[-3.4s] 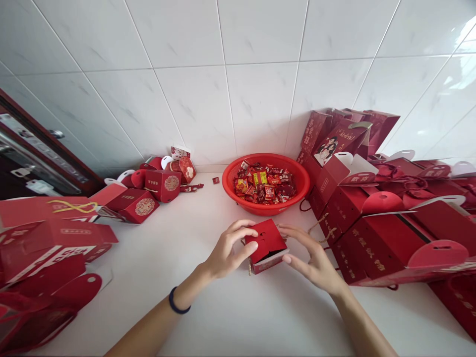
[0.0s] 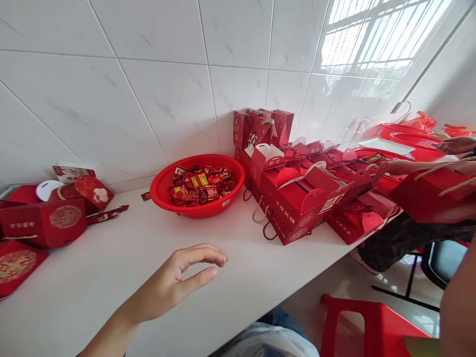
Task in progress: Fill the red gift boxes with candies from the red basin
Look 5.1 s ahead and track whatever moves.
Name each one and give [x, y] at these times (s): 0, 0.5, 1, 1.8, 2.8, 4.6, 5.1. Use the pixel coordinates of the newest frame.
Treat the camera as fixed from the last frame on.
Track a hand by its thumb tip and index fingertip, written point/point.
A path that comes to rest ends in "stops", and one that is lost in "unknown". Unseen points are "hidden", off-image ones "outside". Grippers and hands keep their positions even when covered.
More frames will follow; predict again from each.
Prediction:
small red gift box with rope handles: hidden hidden [401, 178] [414, 188] [400, 187] hidden hidden
small red gift box with round gold emblem: [46, 220] [46, 220] [46, 220] [46, 220] [46, 220] hidden [82, 204]
left hand: [217, 269]/[226, 266] [216, 272]/[225, 270] [219, 278]/[227, 276] [225, 282]/[233, 279] [229, 285]/[236, 284] unknown

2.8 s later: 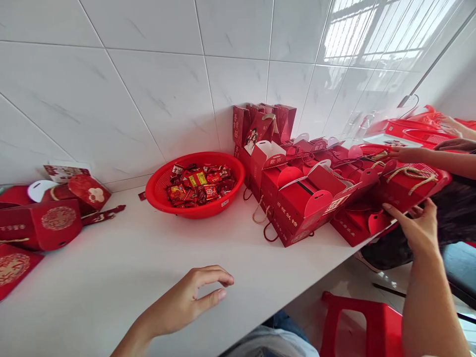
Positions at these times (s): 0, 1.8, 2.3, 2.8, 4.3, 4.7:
small red gift box with round gold emblem: [42, 224] hidden [68, 208] [170, 269] [195, 265] [200, 245]

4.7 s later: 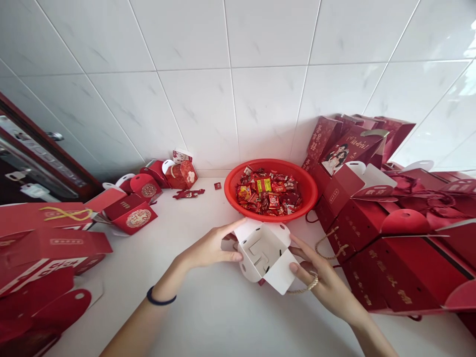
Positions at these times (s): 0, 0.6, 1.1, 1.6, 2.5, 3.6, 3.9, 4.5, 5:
left hand: [244, 260]/[250, 219] [238, 219]/[243, 206] [271, 182]/[277, 177] [280, 184]/[281, 183] [288, 165]/[294, 159] [273, 186]/[276, 182] [295, 170]/[299, 162] [282, 175]/[286, 177] [283, 187]/[291, 181]
right hand: [292, 262]/[287, 234] [291, 229]/[280, 215] [297, 172]/[300, 171] [301, 173]/[303, 170] [308, 168]/[309, 171] [308, 168]/[311, 170] [301, 167]/[303, 167] [306, 170]/[308, 171] [292, 175]/[291, 174]

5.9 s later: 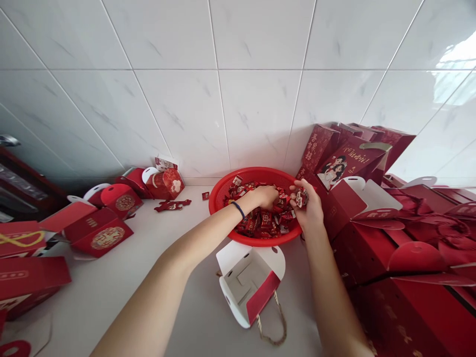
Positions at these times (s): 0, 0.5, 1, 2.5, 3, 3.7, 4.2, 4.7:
handful of red wrapped candies: [300, 198] [294, 198] [302, 196] [302, 195] [301, 196] [246, 300] [228, 314] [228, 314]
red snack packet: hidden hidden hidden hidden [273, 189] [225, 242] [229, 256] hidden
left hand: [271, 211]/[271, 208] [261, 191]/[255, 192] [269, 212]/[271, 211] [276, 197]/[288, 197] [279, 200]/[273, 193] [239, 235]/[236, 235] [243, 261]/[237, 257] unknown
right hand: [298, 179]/[296, 184] [293, 186]/[294, 182] [315, 178]/[297, 180] [298, 187]/[302, 181] [296, 184]/[298, 180] [250, 267]/[243, 260] [253, 241]/[254, 243] [245, 260]/[242, 257]

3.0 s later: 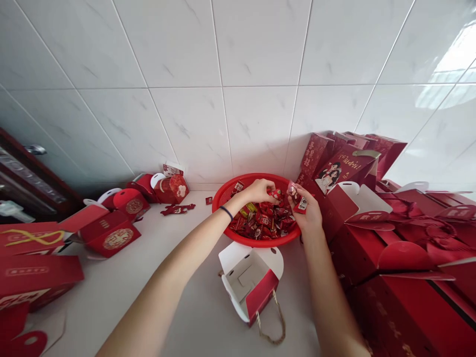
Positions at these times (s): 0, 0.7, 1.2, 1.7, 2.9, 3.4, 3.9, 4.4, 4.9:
small red gift box with round gold emblem: [251, 282] [251, 282] [251, 282] [251, 282] [251, 282] [258, 292] [252, 292] [254, 290] [257, 301]
handful of red wrapped candies: [298, 199] [246, 289] [230, 301] [230, 301] [230, 301] hidden hidden hidden hidden
red snack packet: [274, 193] [228, 240] [231, 254] hidden [265, 240] [262, 262] [245, 291] [245, 291] hidden
left hand: [279, 204]/[273, 197] [240, 233]/[238, 235] [244, 259]/[239, 255] unknown
right hand: [295, 188]/[297, 185] [250, 264]/[244, 258] [253, 239]/[255, 242] [246, 258]/[243, 255] [270, 234]/[277, 224] [266, 252]/[264, 247] [265, 268]/[255, 261] [269, 286]/[280, 265] [270, 299]/[273, 272]

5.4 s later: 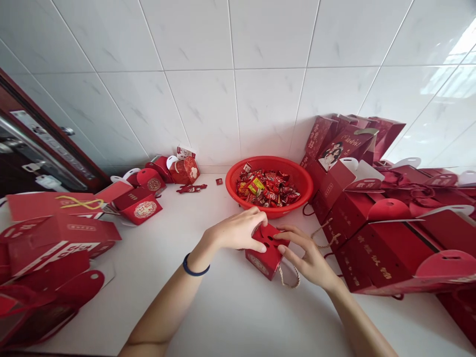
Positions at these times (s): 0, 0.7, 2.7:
small red gift box with round gold emblem: [266, 250] [266, 257] outside
left hand: [265, 250]/[263, 233] [269, 246]/[260, 235] [285, 261]/[297, 251]
right hand: [279, 245]/[272, 238] [294, 242]/[291, 228] outside

